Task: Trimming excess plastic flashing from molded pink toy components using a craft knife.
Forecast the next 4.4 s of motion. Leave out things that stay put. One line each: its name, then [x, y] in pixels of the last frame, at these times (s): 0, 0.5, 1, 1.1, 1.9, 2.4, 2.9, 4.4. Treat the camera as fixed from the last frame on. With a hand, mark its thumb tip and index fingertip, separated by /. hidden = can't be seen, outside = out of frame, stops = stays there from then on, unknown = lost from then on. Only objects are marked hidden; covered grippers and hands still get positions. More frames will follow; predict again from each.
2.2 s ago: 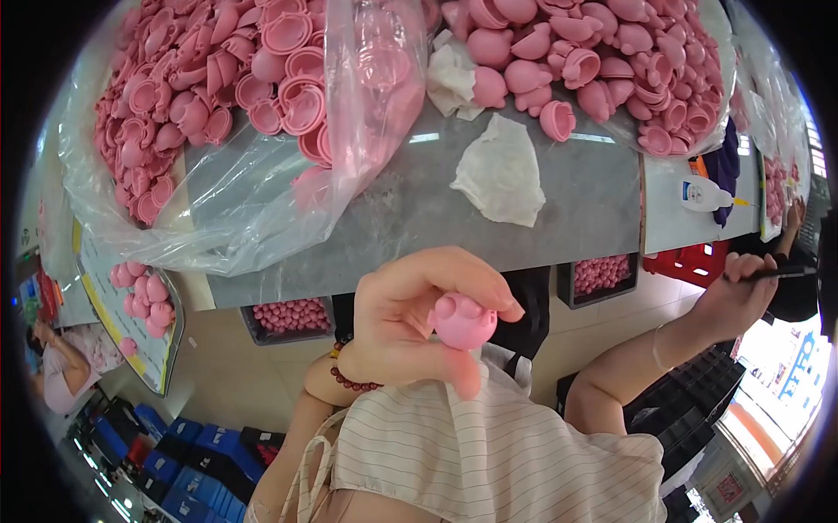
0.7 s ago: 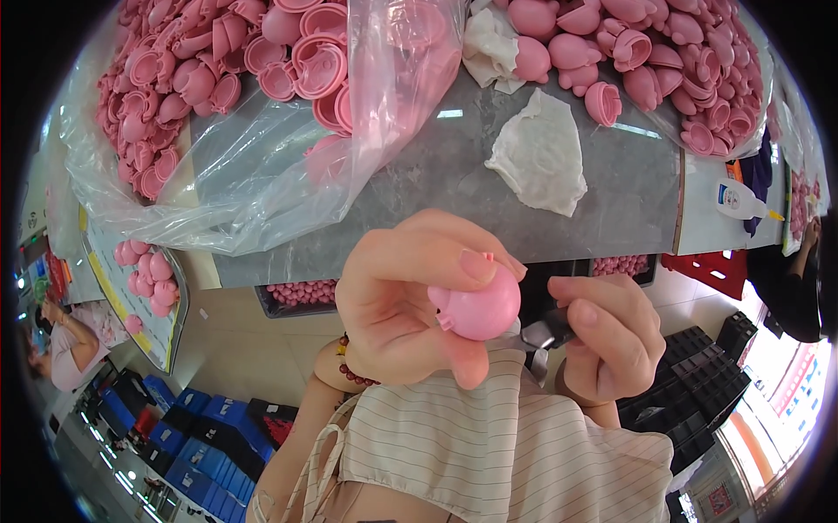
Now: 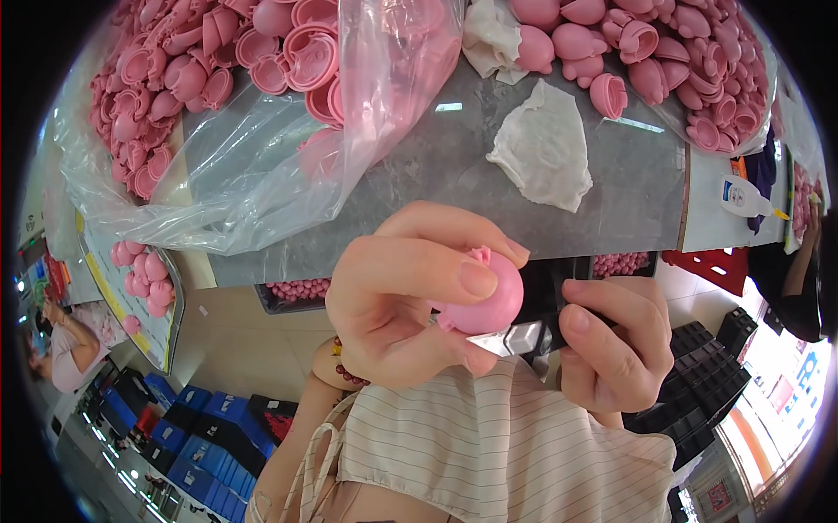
pink plastic toy shell: [482, 297] [481, 296] [471, 287] [474, 284] [466, 285] [465, 297] stops
black-handled craft knife: [540, 336] [564, 341] [601, 319] [587, 320] [533, 340] [528, 338] stops
left hand: [493, 380]/[459, 275] [499, 378]/[455, 273] [477, 377]/[460, 214] [473, 380]/[468, 230] [468, 344]/[457, 233] [483, 368]/[462, 260] [476, 346]/[460, 264] [480, 395]/[467, 258]
right hand: [554, 324]/[557, 313] [570, 314]/[597, 293] [579, 312]/[599, 273] [556, 329]/[594, 276] [553, 314]/[558, 294] [561, 336]/[565, 287] [532, 333]/[544, 304] [536, 331]/[544, 301]

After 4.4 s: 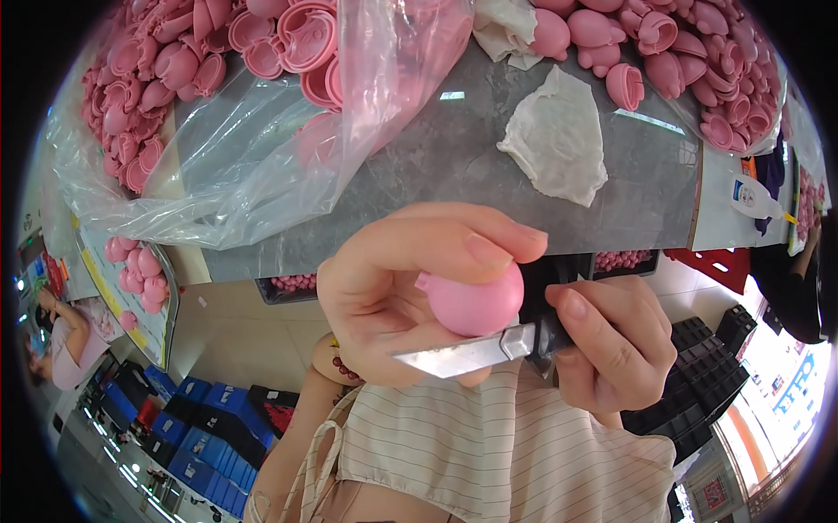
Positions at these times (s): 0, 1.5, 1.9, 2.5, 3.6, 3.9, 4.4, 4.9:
pink plastic toy shell: [475, 297] hidden hidden hidden hidden hidden [468, 286] [465, 282]

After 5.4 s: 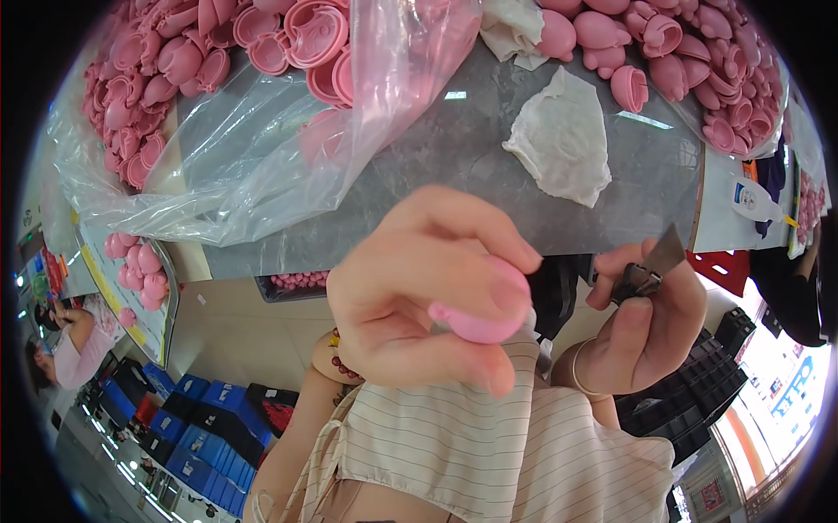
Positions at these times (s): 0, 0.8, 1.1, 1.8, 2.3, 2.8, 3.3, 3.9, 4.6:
pink plastic toy shell: [487, 303] [500, 299] [494, 296] [498, 292] [493, 293] [496, 286] [495, 284] [491, 282] [503, 296]
black-handled craft knife: [642, 277] [548, 344] [546, 341] [548, 338] [545, 339] [548, 333] [548, 331] [546, 333] [543, 343]
left hand: [485, 416]/[472, 276] [489, 417]/[505, 260] [489, 410]/[497, 266] [492, 408]/[503, 269] [492, 408]/[502, 271] [500, 403]/[508, 262] [504, 399]/[507, 263] [493, 399]/[487, 234] [478, 404]/[499, 280]
right hand: [637, 298]/[645, 257] [557, 341]/[575, 317] [556, 337]/[573, 320] [556, 336]/[568, 318] [553, 333]/[566, 318] [555, 331]/[572, 313] [559, 327]/[573, 313] [561, 337]/[577, 311] [560, 339]/[570, 321]

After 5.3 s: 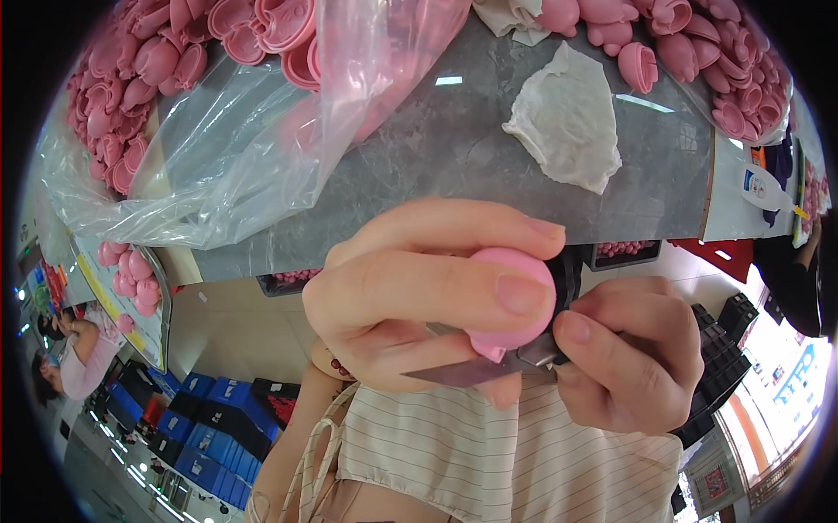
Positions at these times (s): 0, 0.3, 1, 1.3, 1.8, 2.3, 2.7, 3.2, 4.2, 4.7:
pink plastic toy shell: [509, 302] [510, 302] [508, 307] [510, 309] [506, 304] [510, 307] [504, 298] [494, 293] [496, 284] [496, 281]
black-handled craft knife: [546, 349] [545, 349] [544, 355] [544, 357] [549, 351] [544, 354] [548, 345] [544, 344] [550, 335] [550, 332]
left hand: [500, 403]/[517, 299] [482, 413]/[502, 286] [482, 412]/[499, 311] [484, 414]/[501, 316] [494, 415]/[513, 315] [491, 417]/[508, 303] [488, 416]/[506, 271] [478, 421]/[490, 259] [484, 414]/[497, 252] [489, 412]/[498, 249]
right hand: [568, 338]/[574, 320] [566, 344]/[574, 320] [557, 349]/[571, 327] [558, 347]/[572, 328] [565, 337]/[579, 328] [565, 338]/[569, 328] [563, 333]/[571, 333] [558, 332]/[569, 328] [561, 318]/[575, 328] [563, 321]/[571, 322]

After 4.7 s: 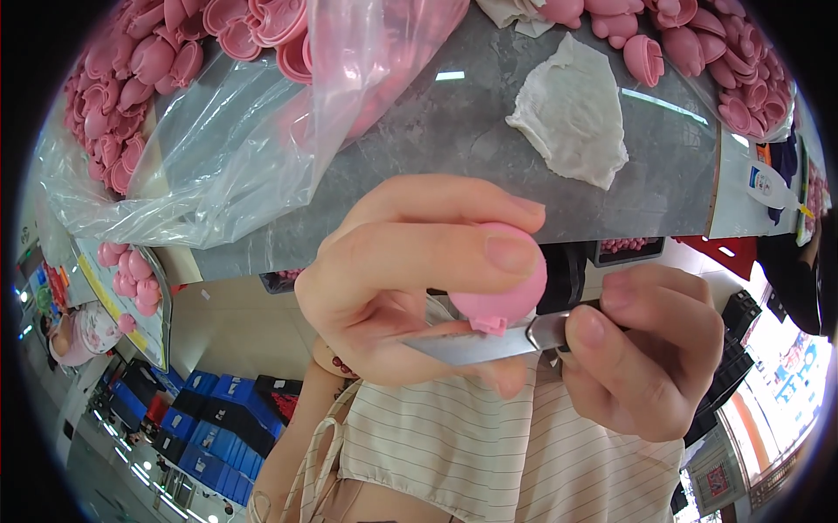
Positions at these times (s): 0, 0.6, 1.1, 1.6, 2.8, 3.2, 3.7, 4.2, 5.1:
pink plastic toy shell: [498, 278] [498, 276] [497, 275] [499, 273] [496, 281] [497, 284] [489, 304] [510, 322] [520, 339]
black-handled craft knife: [554, 331] [557, 328] [556, 327] [556, 326] [556, 332] [559, 333] [672, 300] [638, 324] [565, 375]
left hand: [491, 412]/[500, 245] [499, 414]/[514, 244] [496, 408]/[513, 244] [489, 410]/[506, 246] [479, 424]/[510, 258] [487, 418]/[520, 252] [462, 430]/[462, 241] [496, 434]/[497, 248] [527, 391]/[525, 306]
right hand: [567, 319]/[576, 321] [577, 315]/[582, 319] [575, 316]/[582, 315] [579, 317]/[582, 319] [572, 323]/[580, 319] [577, 321]/[592, 319] [665, 330]/[694, 264] [633, 327]/[669, 277] [525, 397]/[602, 360]

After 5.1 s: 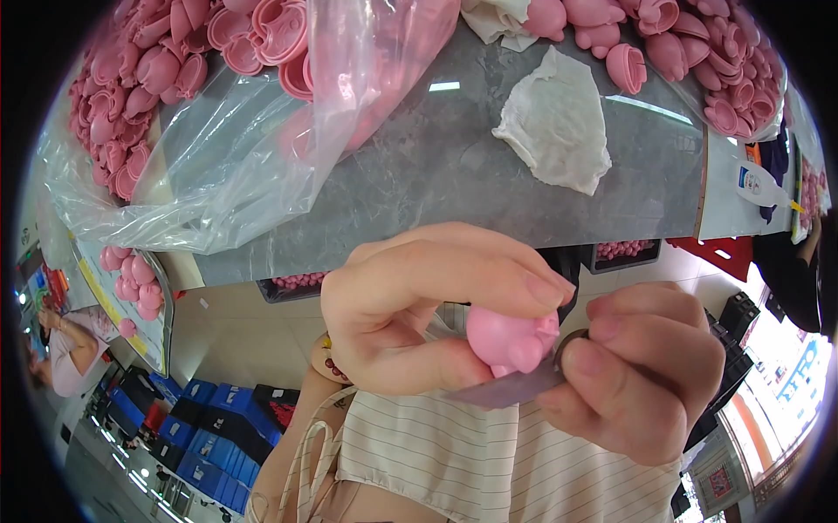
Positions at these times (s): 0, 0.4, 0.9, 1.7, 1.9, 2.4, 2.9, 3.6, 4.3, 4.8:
pink plastic toy shell: [511, 336] [514, 333] [512, 340] [513, 338] [510, 334] [482, 316] [493, 322] [494, 333] [496, 325] [497, 335]
black-handled craft knife: [553, 367] [557, 363] [552, 368] [559, 366] [560, 362] [568, 348] [546, 341] [545, 348] [547, 341] [538, 354]
left hand: [520, 386]/[514, 303] [525, 370]/[521, 297] [486, 394]/[534, 296] [468, 416]/[547, 303] [463, 424]/[540, 293] [342, 305]/[513, 291] [495, 430]/[543, 286] [509, 437]/[533, 293] [504, 446]/[530, 282] [487, 456]/[528, 307]
right hand: [516, 390]/[586, 352] [523, 387]/[591, 353] [520, 390]/[589, 356] [520, 378]/[593, 357] [518, 372]/[593, 354] [553, 371]/[606, 330] [521, 345]/[582, 321] [524, 359]/[580, 326] [522, 352]/[586, 320] [516, 365]/[572, 334]

